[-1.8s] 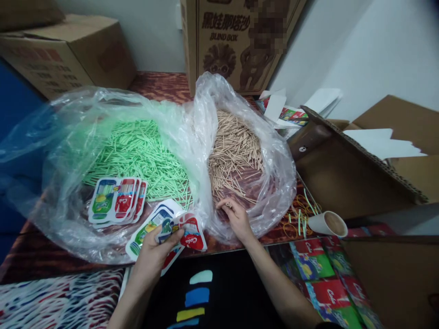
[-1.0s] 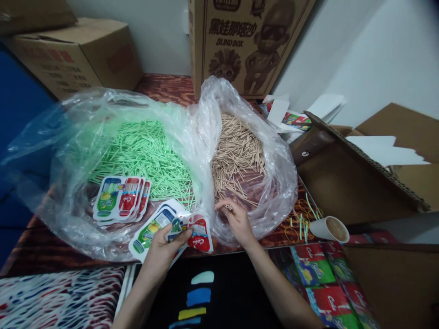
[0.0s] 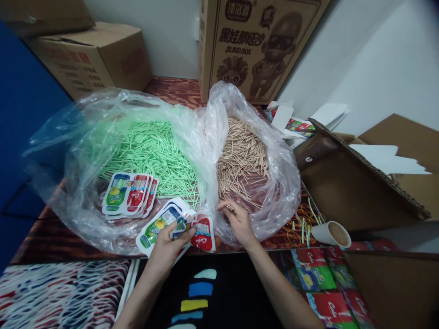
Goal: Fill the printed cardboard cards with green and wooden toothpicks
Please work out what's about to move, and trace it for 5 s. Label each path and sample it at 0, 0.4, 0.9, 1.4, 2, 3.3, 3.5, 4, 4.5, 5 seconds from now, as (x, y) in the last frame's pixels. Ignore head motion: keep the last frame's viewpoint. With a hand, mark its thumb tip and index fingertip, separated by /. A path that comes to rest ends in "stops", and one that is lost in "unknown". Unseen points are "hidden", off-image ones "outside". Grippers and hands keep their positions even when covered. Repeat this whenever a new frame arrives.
printed green and red soda-can packet: (194, 231) (198, 228) (195, 230) (202, 230) (206, 230) (193, 224) (185, 222) (123, 192) (129, 198) (129, 198)
bunch of wooden toothpicks: (230, 209) (244, 198) (244, 198) (235, 196) (221, 193) hidden hidden hidden hidden hidden
left hand: (197, 229)/(196, 227) (202, 227)/(201, 226) (199, 228)/(198, 226) (203, 229)/(202, 228) (205, 227)/(207, 224) (196, 218)/(197, 222) (187, 223)/(188, 226) (119, 185)/(117, 184) (164, 215)/(163, 201) (181, 226)/(179, 213)
right hand: (223, 208)/(218, 212) (239, 196)/(236, 198) (241, 198)/(239, 199) unknown

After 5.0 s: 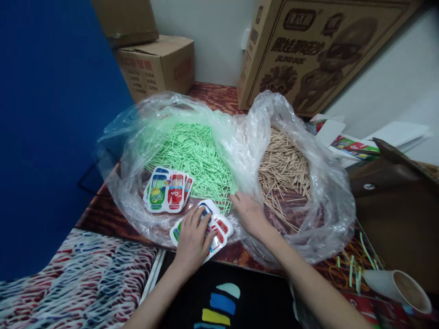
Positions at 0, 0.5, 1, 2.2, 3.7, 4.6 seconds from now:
bunch of green toothpicks: hidden hidden hidden (215, 181) (231, 191) (235, 211)
left hand: (213, 230)/(212, 216) (213, 229)/(213, 216) (213, 229)/(212, 215) (213, 228)/(213, 215) (213, 186)/(214, 182) (195, 216)/(193, 218)
right hand: (236, 206)/(229, 204) (228, 206)/(217, 204) (225, 197)/(225, 198) (213, 184)/(215, 181) (228, 192)/(228, 192) (227, 210)/(222, 211)

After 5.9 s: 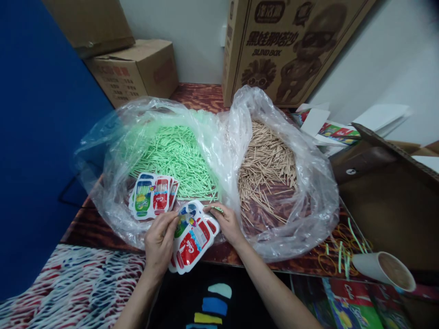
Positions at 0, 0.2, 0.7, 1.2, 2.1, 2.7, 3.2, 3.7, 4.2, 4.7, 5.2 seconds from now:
printed green and red soda-can packet: (189, 238) (200, 241) (201, 243) (207, 242) (225, 237) (229, 233) (220, 234) (217, 201) (234, 219) (227, 212) (228, 214)
bunch of green toothpicks: (217, 211) (219, 208) (226, 196) (218, 198) hidden hidden hidden hidden hidden hidden hidden
left hand: (177, 220)/(180, 217) (188, 222)/(192, 219) (189, 223)/(193, 222) (199, 219)/(204, 219) (218, 240)/(216, 232) (229, 234)/(222, 237) (222, 228)/(215, 235) (223, 196)/(219, 198) (241, 215)/(242, 216) (231, 209)/(224, 214) (233, 211)/(226, 216)
right hand: (211, 209)/(206, 212) (212, 207)/(208, 209) (223, 188)/(221, 191) (212, 199)/(208, 199) (241, 233)/(233, 221) (238, 225)/(242, 235) (246, 210)/(241, 215) (259, 216)/(252, 217) (280, 206)/(277, 207) (266, 195)/(268, 197) (255, 186)/(255, 188)

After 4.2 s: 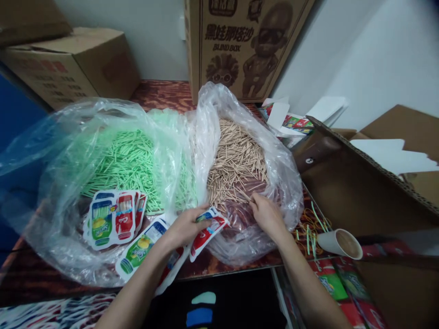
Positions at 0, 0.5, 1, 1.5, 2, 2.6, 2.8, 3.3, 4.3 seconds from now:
printed green and red soda-can packet: (206, 229) (198, 224) (199, 226) (187, 232) (191, 226) (215, 191) (218, 193) (185, 195) (160, 245)
bunch of wooden toothpicks: hidden hidden hidden (227, 184) (236, 190) (225, 221) (227, 219) (231, 212) (234, 208)
left hand: (214, 223)/(216, 223) (203, 219)/(197, 225) (204, 222)/(198, 228) (192, 226)/(189, 232) (196, 220)/(195, 220) (220, 184)/(221, 183) (224, 186)/(224, 187) (193, 188)/(195, 185) (169, 240)/(170, 232)
right hand: (254, 203)/(251, 204) (240, 194)/(243, 194) (229, 186)/(230, 187) (224, 185)/(228, 192) (231, 188)/(236, 189) (217, 212)/(215, 214) (219, 213)/(218, 213) (230, 210)/(227, 213) (231, 208)/(230, 204)

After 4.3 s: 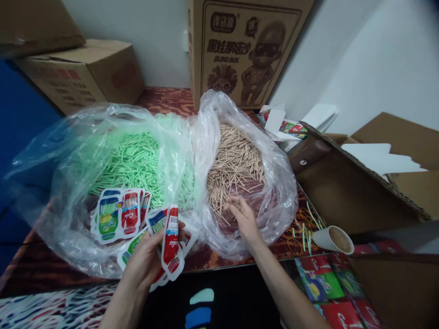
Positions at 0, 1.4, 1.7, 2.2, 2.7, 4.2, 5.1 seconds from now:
printed green and red soda-can packet: (165, 236) (176, 211) (179, 211) (160, 226) (194, 227) (138, 224) (114, 217)
bunch of wooden toothpicks: (233, 205) (231, 217) (231, 217) (232, 217) (232, 203) hidden hidden
left hand: (174, 231)/(175, 225) (183, 204)/(179, 204) (186, 202)/(182, 201) (171, 217)/(163, 215) (194, 225)/(193, 226) (130, 222)/(132, 219) (157, 226)/(159, 217)
right hand: (231, 204)/(230, 201) (228, 214)/(221, 214) (227, 214)/(221, 214) (227, 214)/(220, 215) (234, 193)/(230, 195) (161, 198)/(155, 195) (170, 192)/(171, 191)

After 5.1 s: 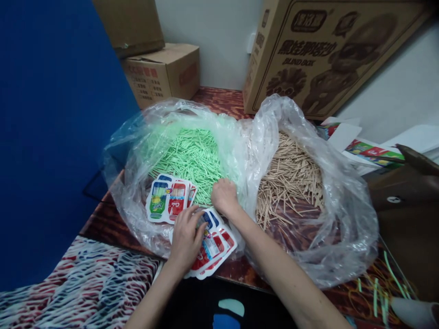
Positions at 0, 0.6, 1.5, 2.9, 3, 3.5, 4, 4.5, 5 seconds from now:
bunch of green toothpicks: hidden hidden (232, 208) (231, 215) (234, 214) (235, 207) (234, 222) stops
left hand: (203, 222)/(206, 214) (237, 239)/(237, 224) (217, 200)/(220, 193) (226, 184)/(224, 184) (220, 180)/(220, 183) (218, 200)/(219, 193) (203, 229)/(203, 214) (198, 222)/(201, 224) (194, 221)/(201, 213)
right hand: (215, 191)/(215, 190) (219, 189)/(218, 192) (225, 202)/(229, 203) (226, 215)/(226, 215) (228, 212)/(228, 213) (231, 208)/(230, 209) (227, 220)/(223, 223) stops

